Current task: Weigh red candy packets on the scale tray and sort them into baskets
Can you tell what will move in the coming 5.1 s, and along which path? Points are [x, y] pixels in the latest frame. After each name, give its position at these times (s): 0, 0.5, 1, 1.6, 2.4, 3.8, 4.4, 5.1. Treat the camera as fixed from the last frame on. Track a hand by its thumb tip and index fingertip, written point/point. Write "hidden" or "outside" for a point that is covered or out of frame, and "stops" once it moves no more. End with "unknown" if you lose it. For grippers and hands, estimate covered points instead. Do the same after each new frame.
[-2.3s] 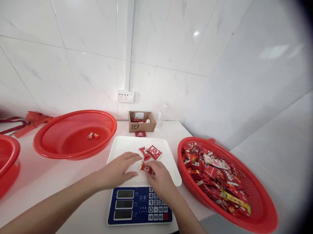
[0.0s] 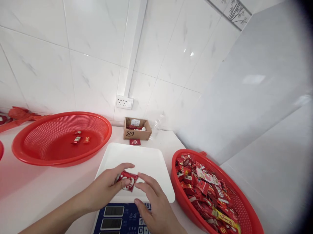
square red packet with white round print: [128, 180] [61, 143] stops
orange-red candy packet: hidden hidden hidden hidden hidden [126, 167] [130, 158] [126, 164]
right hand: [140, 200]/[134, 186] [188, 184]/[181, 177] [183, 191]/[173, 172] [185, 196]/[174, 177] [179, 180]/[174, 178] [130, 166]/[133, 151] [132, 159]/[133, 171] [127, 166]/[124, 169]

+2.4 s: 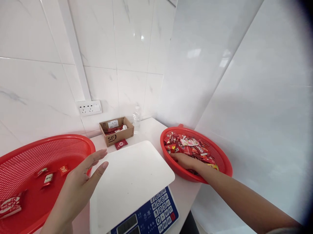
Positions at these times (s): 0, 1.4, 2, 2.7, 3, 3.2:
square red packet with white round print: hidden [126, 166] [127, 172] [127, 174] [131, 173] [130, 178]
orange-red candy packet: hidden [121, 178] [121, 168] [119, 176] [118, 180] [129, 175]
left hand: [106, 161]/[105, 152] [120, 165]/[120, 159] [124, 166]/[125, 170] [126, 168]/[122, 182] [119, 163]/[121, 162] [113, 160]/[114, 156]
right hand: [173, 159]/[168, 160] [124, 177]/[122, 158] [124, 171]/[130, 180] [120, 181]/[119, 185] [128, 176]/[127, 179] [135, 172]/[137, 169]

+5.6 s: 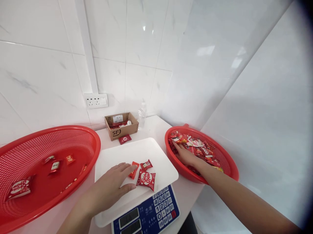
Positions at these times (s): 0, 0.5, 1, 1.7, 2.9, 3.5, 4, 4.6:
rectangular red candy packet: hidden hidden hidden [149, 151] [147, 163] stops
red candy packet with yellow print: hidden hidden hidden [138, 155] hidden [131, 163] [129, 160] [137, 157]
left hand: [135, 183]/[136, 166] [135, 184]/[137, 167] [134, 184]/[136, 166] [134, 181]/[134, 157] [126, 171]/[126, 154] [132, 182]/[135, 163] [141, 192]/[141, 167] [153, 180]/[147, 158]
right hand: [176, 154]/[173, 141] [174, 160]/[169, 148] [177, 159]/[170, 156] [140, 159]/[140, 140] [119, 177]/[118, 162] [150, 176]/[148, 158] [178, 164]/[176, 156] [179, 168]/[176, 157]

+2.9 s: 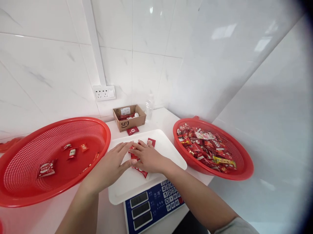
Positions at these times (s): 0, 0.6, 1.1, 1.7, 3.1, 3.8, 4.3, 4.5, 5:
rectangular red candy packet: [151, 143] [151, 143] [151, 143] [151, 143] [151, 143] [151, 143] [163, 155] [162, 155] [160, 159]
red candy packet with yellow print: hidden [140, 152] [139, 149] [146, 147] [144, 146] hidden hidden hidden hidden
left hand: [136, 158]/[135, 143] [142, 169]/[144, 152] [150, 178]/[150, 156] [162, 168]/[155, 148] unknown
right hand: [129, 164]/[127, 151] [159, 164]/[156, 148] [187, 155]/[185, 148] [188, 158]/[185, 148] [191, 160]/[187, 152] stops

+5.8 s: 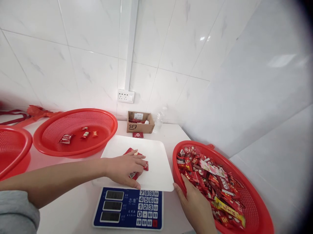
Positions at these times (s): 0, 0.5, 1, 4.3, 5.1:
rectangular red candy packet: [134, 174] [136, 172] [131, 172] [134, 167] [134, 167]
left hand: [139, 189]/[140, 181] [142, 183]/[150, 167] [144, 163]/[143, 150] [54, 154]/[66, 136] [109, 157]/[112, 143]

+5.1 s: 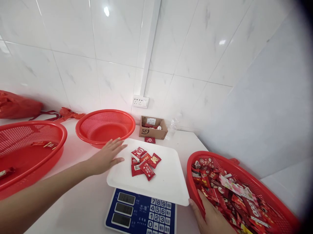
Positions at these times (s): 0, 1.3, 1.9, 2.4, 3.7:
square red packet with white round print: [138, 153] [138, 146] [114, 124] [104, 135] hidden
rectangular red candy packet: [147, 171] [147, 171] [147, 171] [154, 176] hidden
left hand: [124, 159]/[127, 146] [135, 146]/[140, 140] [117, 127]/[117, 120] [156, 187]/[163, 161] [121, 127]/[119, 123]

